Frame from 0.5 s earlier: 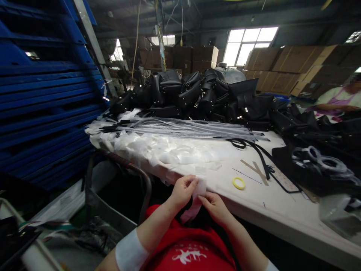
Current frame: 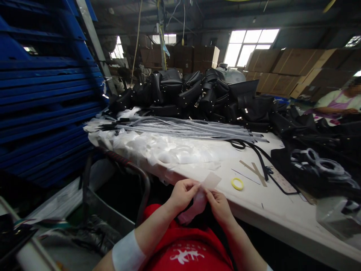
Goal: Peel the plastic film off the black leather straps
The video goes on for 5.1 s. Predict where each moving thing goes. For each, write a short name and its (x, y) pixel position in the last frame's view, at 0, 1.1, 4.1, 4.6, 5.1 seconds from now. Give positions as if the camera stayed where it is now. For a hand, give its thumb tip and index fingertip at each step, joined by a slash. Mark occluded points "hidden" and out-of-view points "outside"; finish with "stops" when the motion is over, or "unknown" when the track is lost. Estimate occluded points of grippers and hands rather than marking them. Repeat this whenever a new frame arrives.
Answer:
translucent plastic film sleeve: (199, 199) (199, 192) hidden hidden (197, 161)
right hand: (205, 189)/(197, 190) (198, 194)/(195, 193) (205, 135)/(207, 133) (204, 135)/(206, 134) (208, 133)/(211, 134)

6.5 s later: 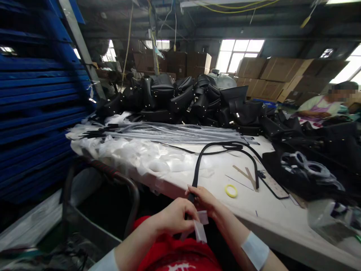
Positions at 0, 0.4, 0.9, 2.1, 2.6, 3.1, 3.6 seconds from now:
translucent plastic film sleeve: (200, 227) (189, 233) (192, 232) (172, 225) (178, 224) (183, 210) (185, 225)
pair of black leather straps: (206, 148) (203, 162) (200, 166) (222, 178) (225, 176) (213, 158) (220, 181)
left hand: (194, 224)/(202, 229) (186, 232)/(190, 235) (189, 231)/(194, 235) (182, 215)/(179, 218) (187, 216)/(185, 217) (189, 204)/(185, 207) (195, 212)/(190, 218)
right hand: (187, 187)/(187, 197) (193, 198)/(187, 190) (188, 199)/(184, 198) (209, 183)/(204, 183) (210, 182)/(205, 182) (203, 186)/(200, 199) (248, 178)/(224, 184)

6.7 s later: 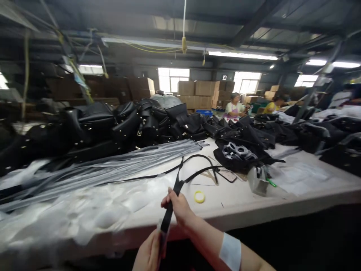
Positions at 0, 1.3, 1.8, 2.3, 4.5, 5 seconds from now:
translucent plastic film sleeve: hidden (154, 238) (151, 251) (144, 236) (154, 129) hidden
pair of black leather straps: (178, 184) (167, 189) (161, 177) (163, 145) (154, 129) hidden
right hand: (169, 185)/(168, 199) (160, 176)/(159, 186) (150, 169)/(148, 181) (151, 134)/(146, 151) unknown

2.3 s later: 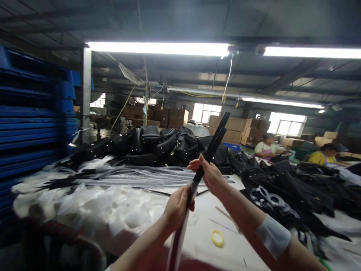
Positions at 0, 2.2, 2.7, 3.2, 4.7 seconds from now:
translucent plastic film sleeve: (179, 230) (191, 152) hidden hidden hidden
pair of black leather straps: (203, 166) (191, 152) hidden hidden hidden
translucent plastic film sleeve: hidden hidden hidden (165, 188) (175, 263)
left hand: (190, 185)/(195, 198) (119, 149)/(118, 149) (148, 192)/(146, 193) (157, 185)/(158, 189) (168, 225)/(182, 247)

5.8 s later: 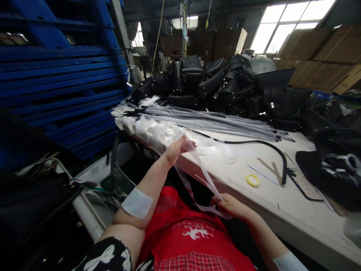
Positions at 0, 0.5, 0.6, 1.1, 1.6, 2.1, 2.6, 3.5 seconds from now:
translucent plastic film sleeve: (205, 177) (245, 185) (256, 187) (207, 164) (214, 171) (219, 182) (210, 180) (221, 184)
left hand: (189, 139)/(194, 148) (198, 195)/(195, 197) (204, 190)/(200, 195) (201, 142)/(202, 146) (214, 155)/(214, 167) (217, 162)/(215, 180) (217, 158)/(222, 166) (220, 177)/(220, 182)

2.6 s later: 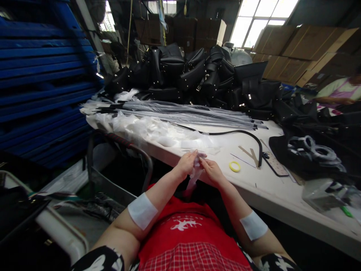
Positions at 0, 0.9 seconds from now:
translucent plastic film sleeve: (195, 172) (206, 173)
left hand: (200, 149)/(206, 156) (204, 167)/(205, 172)
right hand: (199, 159)/(197, 166) (210, 158)/(208, 162)

